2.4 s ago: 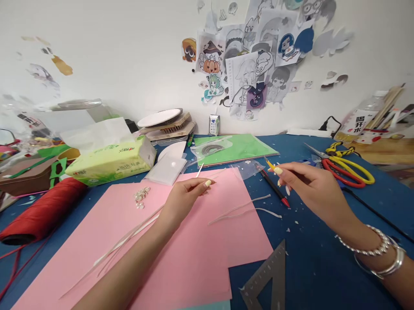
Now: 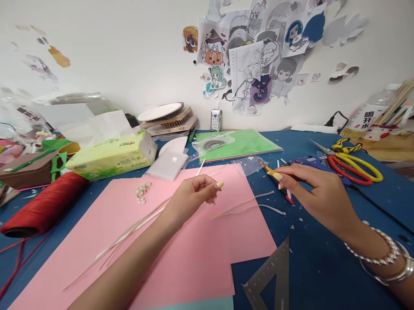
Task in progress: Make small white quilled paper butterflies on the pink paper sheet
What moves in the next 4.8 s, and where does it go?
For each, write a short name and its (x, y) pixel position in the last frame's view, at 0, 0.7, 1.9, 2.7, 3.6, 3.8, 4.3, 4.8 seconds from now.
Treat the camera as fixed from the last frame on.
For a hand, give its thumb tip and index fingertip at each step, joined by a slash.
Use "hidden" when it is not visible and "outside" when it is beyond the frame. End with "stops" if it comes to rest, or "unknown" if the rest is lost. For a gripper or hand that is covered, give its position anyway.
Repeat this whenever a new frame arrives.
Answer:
yellow tweezers: (273, 173) (271, 174) (274, 172) (273, 172) (282, 178) (282, 180) (279, 179) (272, 175)
left hand: (223, 183)/(217, 195) (215, 192)/(221, 191) (211, 189)/(217, 186) (205, 183)/(214, 172) (208, 189)/(217, 182) (208, 189)/(217, 182) (212, 190)/(220, 184) (210, 190)/(220, 184)
right hand: (280, 175)/(273, 176) (280, 177)/(272, 176) (282, 175)/(275, 174) (282, 176)/(275, 175) (289, 179)/(286, 182) (287, 180)/(285, 182) (283, 179)/(282, 182) (278, 175)/(277, 178)

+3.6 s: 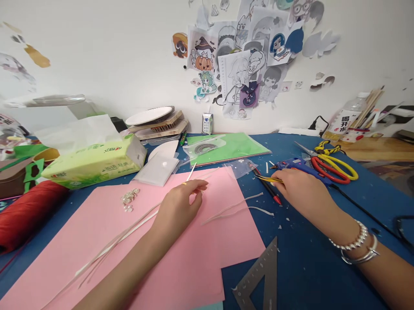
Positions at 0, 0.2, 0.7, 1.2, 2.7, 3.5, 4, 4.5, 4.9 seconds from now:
yellow tweezers: (270, 180) (270, 182) (268, 182) (262, 177) (259, 177) (259, 178) (244, 192) (220, 194) (223, 194)
left hand: (199, 194)/(208, 186) (199, 194)/(208, 186) (202, 195)/(211, 188) (201, 195)/(211, 188) (202, 195)/(211, 188) (200, 196)/(208, 185) (190, 191)/(202, 180) (189, 193)/(202, 184) (193, 195)/(203, 193)
right hand: (277, 181)/(275, 183) (275, 182)/(274, 184) (272, 181)/(271, 184) (267, 177)/(266, 180) (264, 177)/(266, 182) (265, 178)/(264, 183) (254, 195)/(245, 194) (227, 195)/(224, 199) (230, 194)/(226, 199)

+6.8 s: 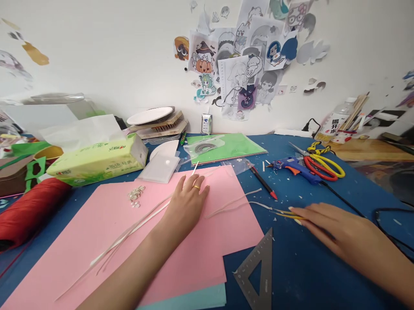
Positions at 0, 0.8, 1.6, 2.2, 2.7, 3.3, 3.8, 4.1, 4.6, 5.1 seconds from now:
yellow tweezers: (291, 215) (296, 225) (238, 179) (227, 181) (223, 183) (222, 189) (223, 191) (225, 187) (258, 151) (270, 161)
left hand: (196, 196)/(207, 188) (195, 196)/(208, 189) (206, 190)/(205, 193) (194, 187)/(200, 183) (193, 190)/(197, 190) (194, 190)/(196, 189) (194, 190)/(196, 190) (194, 191)/(200, 190) (193, 211)/(207, 191) (197, 199)/(208, 191)
right hand: (306, 224)/(291, 212) (319, 233)/(300, 225) (246, 179)/(239, 179) (232, 181)/(227, 180) (228, 183)/(225, 183) (228, 189)/(224, 190) (229, 191)/(223, 191) (230, 188)/(224, 186) (264, 154)/(259, 150) (278, 161)/(273, 163)

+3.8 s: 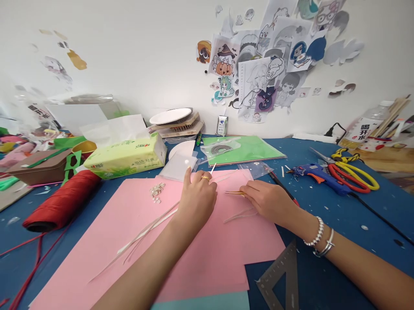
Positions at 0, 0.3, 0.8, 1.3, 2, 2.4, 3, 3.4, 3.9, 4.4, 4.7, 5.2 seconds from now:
yellow tweezers: (241, 193) (243, 189) (281, 154) (291, 166) (282, 174) (277, 175) (277, 184) (247, 192) (255, 191) (256, 196) (259, 186) (297, 179)
black and red pen: (278, 182) (278, 182) (278, 182) (278, 182) (278, 182) (278, 182) (278, 182) (278, 182) (278, 182) (278, 182) (278, 182) (294, 179)
left hand: (213, 191)/(214, 190) (212, 192)/(217, 191) (210, 211)/(224, 192) (216, 200)/(225, 193) (219, 193)/(219, 200) (221, 195)/(221, 200) (220, 194)/(219, 199) (225, 193)/(222, 194) (222, 194)/(226, 196) (223, 196)/(226, 196) (223, 196)/(232, 194) (223, 201)/(235, 196)
right hand: (247, 194)/(240, 193) (249, 190)/(242, 188) (288, 158)/(281, 154) (300, 167)/(294, 167) (286, 173)/(281, 174) (281, 175)/(280, 177) (282, 182)/(279, 186) (256, 192)/(248, 192) (262, 191)/(258, 195) (260, 194)/(255, 197) (268, 186)/(261, 188) (303, 177)/(301, 184)

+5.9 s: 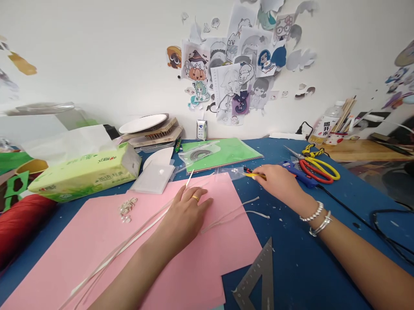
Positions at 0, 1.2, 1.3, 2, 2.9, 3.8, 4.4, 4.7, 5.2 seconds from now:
yellow tweezers: (255, 176) (268, 169) (266, 170) (252, 171) (257, 166) (224, 203) (224, 204) (229, 197) (240, 183)
left hand: (200, 209)/(213, 202) (202, 208)/(212, 197) (202, 207)/(212, 197) (201, 208)/(211, 199) (199, 206)/(208, 195) (191, 208)/(203, 193) (194, 217)/(208, 203) stops
right hand: (258, 175)/(254, 176) (274, 169)/(270, 169) (272, 169)/(270, 171) (255, 176)/(257, 170) (262, 166)/(263, 170) (230, 201)/(230, 206) (231, 202)/(229, 206) (236, 196)/(232, 199) (248, 183)/(244, 183)

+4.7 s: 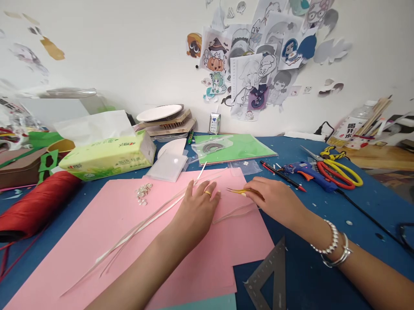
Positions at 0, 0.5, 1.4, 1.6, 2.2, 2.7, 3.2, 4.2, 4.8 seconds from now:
yellow tweezers: (241, 191) (254, 178) (276, 161) (274, 161) (273, 165) (272, 164) (273, 164) (271, 165) (267, 167)
small white quilled paper piece: hidden hidden hidden hidden hidden hidden (214, 183) (212, 186) (224, 193)
left hand: (207, 207)/(219, 196) (205, 207)/(220, 196) (215, 194)/(215, 194) (213, 190)/(214, 194) (210, 198)/(223, 198) (215, 191)/(215, 192) (210, 183)/(214, 185) (209, 185)/(208, 190) (221, 192)/(223, 194)
right hand: (249, 191)/(245, 193) (262, 179)/(258, 179) (283, 162)/(279, 160) (281, 163)/(277, 161) (280, 164)/(276, 165) (279, 165)/(276, 166) (280, 163)/(275, 165) (279, 165)/(275, 167) (274, 168)/(269, 170)

